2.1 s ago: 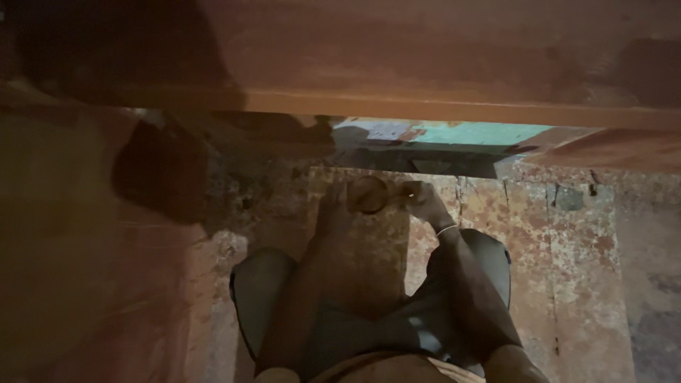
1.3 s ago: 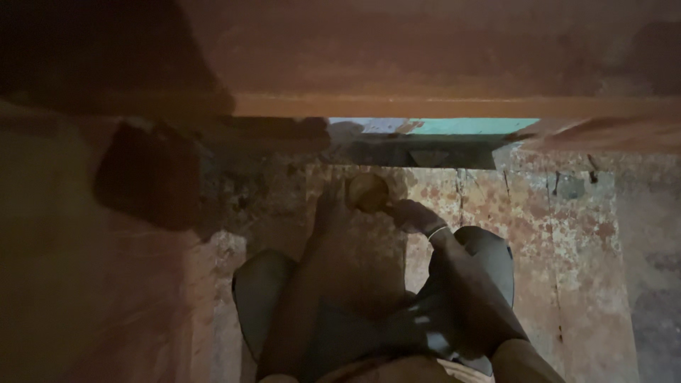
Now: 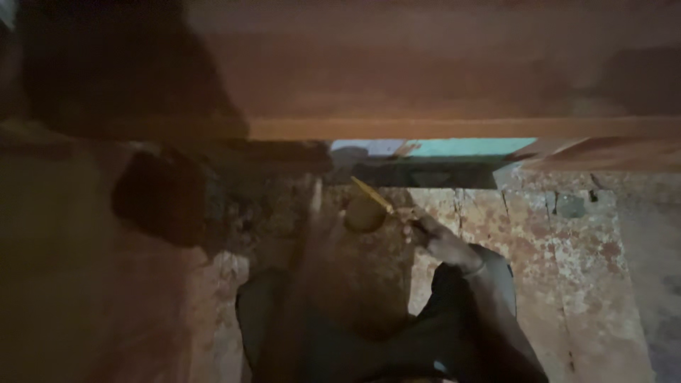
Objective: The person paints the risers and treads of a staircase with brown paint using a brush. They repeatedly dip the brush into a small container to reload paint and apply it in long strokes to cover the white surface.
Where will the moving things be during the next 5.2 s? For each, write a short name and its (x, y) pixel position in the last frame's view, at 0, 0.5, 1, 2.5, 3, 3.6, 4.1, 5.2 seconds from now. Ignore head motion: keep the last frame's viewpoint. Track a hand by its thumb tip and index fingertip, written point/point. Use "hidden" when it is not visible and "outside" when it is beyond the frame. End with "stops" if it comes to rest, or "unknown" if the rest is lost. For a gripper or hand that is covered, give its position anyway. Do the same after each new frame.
paint brush: (383, 202) (445, 152) (434, 160) (444, 152) (636, 168) (537, 146) (655, 148) (498, 159)
left hand: (348, 211)/(322, 175) (303, 149)/(265, 103) (298, 141)/(265, 92) (286, 135)/(262, 88) (297, 135)/(262, 87) (303, 135)/(263, 93) (316, 142)/(263, 91) (220, 122)/(179, 71)
right hand: (411, 223)/(400, 202) (465, 210)/(458, 188) (417, 206)/(423, 183) (454, 207)/(450, 185) (607, 211)/(622, 192) (547, 210)/(546, 185) (629, 191)/(634, 179) (466, 205)/(477, 192)

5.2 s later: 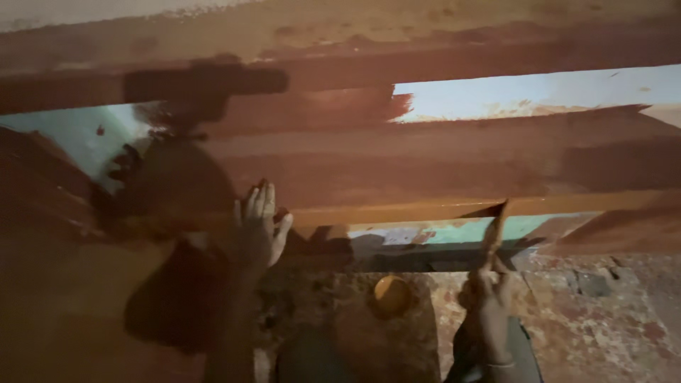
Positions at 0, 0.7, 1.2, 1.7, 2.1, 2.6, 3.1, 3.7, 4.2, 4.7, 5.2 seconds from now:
paint brush: (494, 236) (406, 247) (300, 252) (507, 249) (329, 261) (508, 236) (498, 232) (567, 226) (669, 220) (538, 239) (488, 231)
left hand: (289, 215)/(268, 184) (286, 213)/(270, 185) (277, 209)/(270, 183) (287, 211)/(273, 185) (287, 208)/(273, 182) (287, 212)/(271, 186) (330, 218)/(312, 190) (342, 218)/(321, 188) (349, 220)/(324, 187) (348, 222)/(322, 189) (343, 221)/(321, 188)
right hand: (476, 274)/(483, 264) (392, 285)/(393, 272) (316, 287)/(320, 269) (486, 292)/(499, 272) (351, 305)/(346, 284) (521, 285)/(518, 265) (496, 279)/(493, 272) (584, 270)/(577, 255) (651, 254)/(663, 241) (553, 292)/(548, 269) (487, 272)/(481, 275)

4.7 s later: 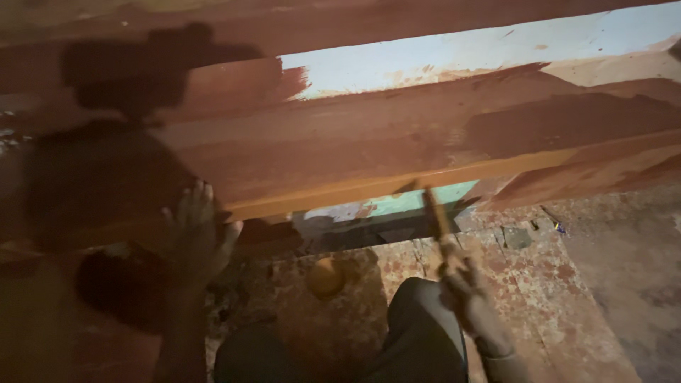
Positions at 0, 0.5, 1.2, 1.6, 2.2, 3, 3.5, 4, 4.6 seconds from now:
paint brush: (437, 216) (395, 211) (359, 222) (386, 228) (311, 244) (277, 245) (183, 277) (430, 225) (333, 236)
left hand: (239, 222)/(206, 188) (235, 222)/(204, 187) (233, 220)/(203, 186) (231, 219)/(202, 184) (221, 217)/(204, 186) (180, 198)/(186, 183) (178, 195)/(179, 196) (210, 215)/(186, 190) (208, 215)/(185, 190)
right hand: (451, 269)/(447, 246) (394, 254)/(391, 256) (358, 263)/(360, 246) (363, 283)/(377, 254) (309, 289)/(313, 275) (260, 285)/(267, 265) (203, 311)/(197, 284) (421, 271)/(427, 250) (342, 288)/(342, 264)

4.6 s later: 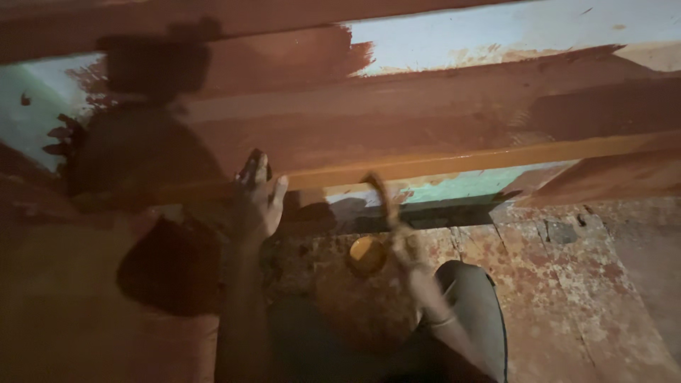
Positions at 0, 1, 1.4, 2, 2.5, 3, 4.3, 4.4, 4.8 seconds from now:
paint brush: (388, 207) (458, 197) (442, 194) (479, 186) (372, 194) (444, 188) (499, 199) (513, 189) (353, 212)
left hand: (283, 175)/(261, 152) (309, 194)/(271, 158) (307, 191)/(271, 158) (305, 190)/(272, 157) stops
right hand: (395, 257)/(395, 235) (457, 247)/(457, 235) (437, 236)/(440, 220) (471, 235)/(479, 213) (368, 243)/(369, 229) (453, 232)/(451, 216) (475, 234)/(488, 219) (480, 228)/(493, 214) (375, 251)/(368, 234)

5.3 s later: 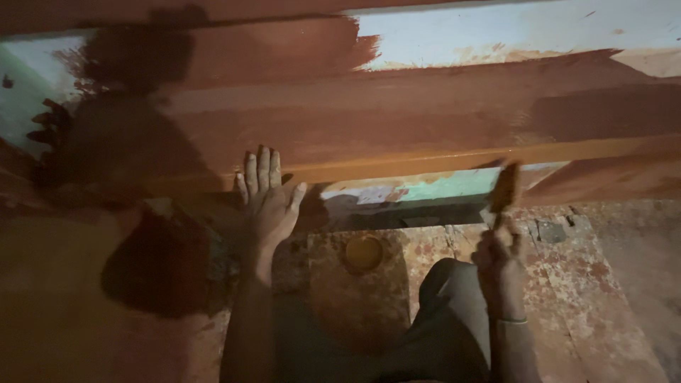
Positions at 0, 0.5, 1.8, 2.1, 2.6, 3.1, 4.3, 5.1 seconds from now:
paint brush: (503, 195) (398, 204) (463, 201) (492, 193) (359, 203) (498, 199) (360, 202) (524, 198)
right hand: (493, 235)/(502, 218) (411, 248)/(411, 233) (450, 256)/(453, 240) (464, 246)/(471, 232) (377, 249)/(373, 239) (480, 239)/(492, 226) (363, 240)/(363, 233) (495, 234)/(508, 217)

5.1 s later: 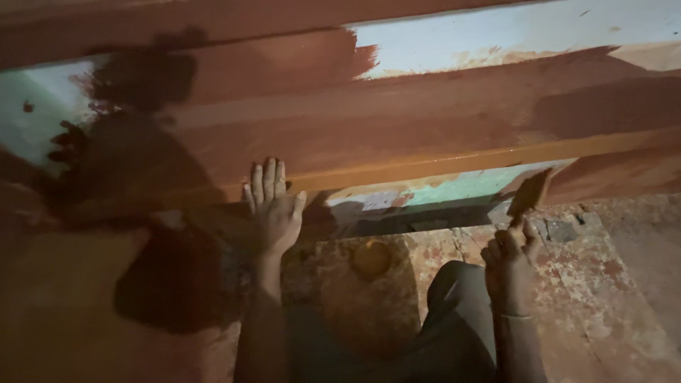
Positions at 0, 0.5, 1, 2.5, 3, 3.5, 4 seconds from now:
paint brush: (529, 198) (393, 204) (581, 188) (366, 208) (441, 186) (433, 197) (506, 187)
right hand: (502, 235)/(514, 218) (415, 247)/(409, 233) (557, 223)/(568, 212) (373, 258)/(371, 239) (452, 234)/(446, 210) (434, 246)/(437, 223) (503, 233)/(505, 214)

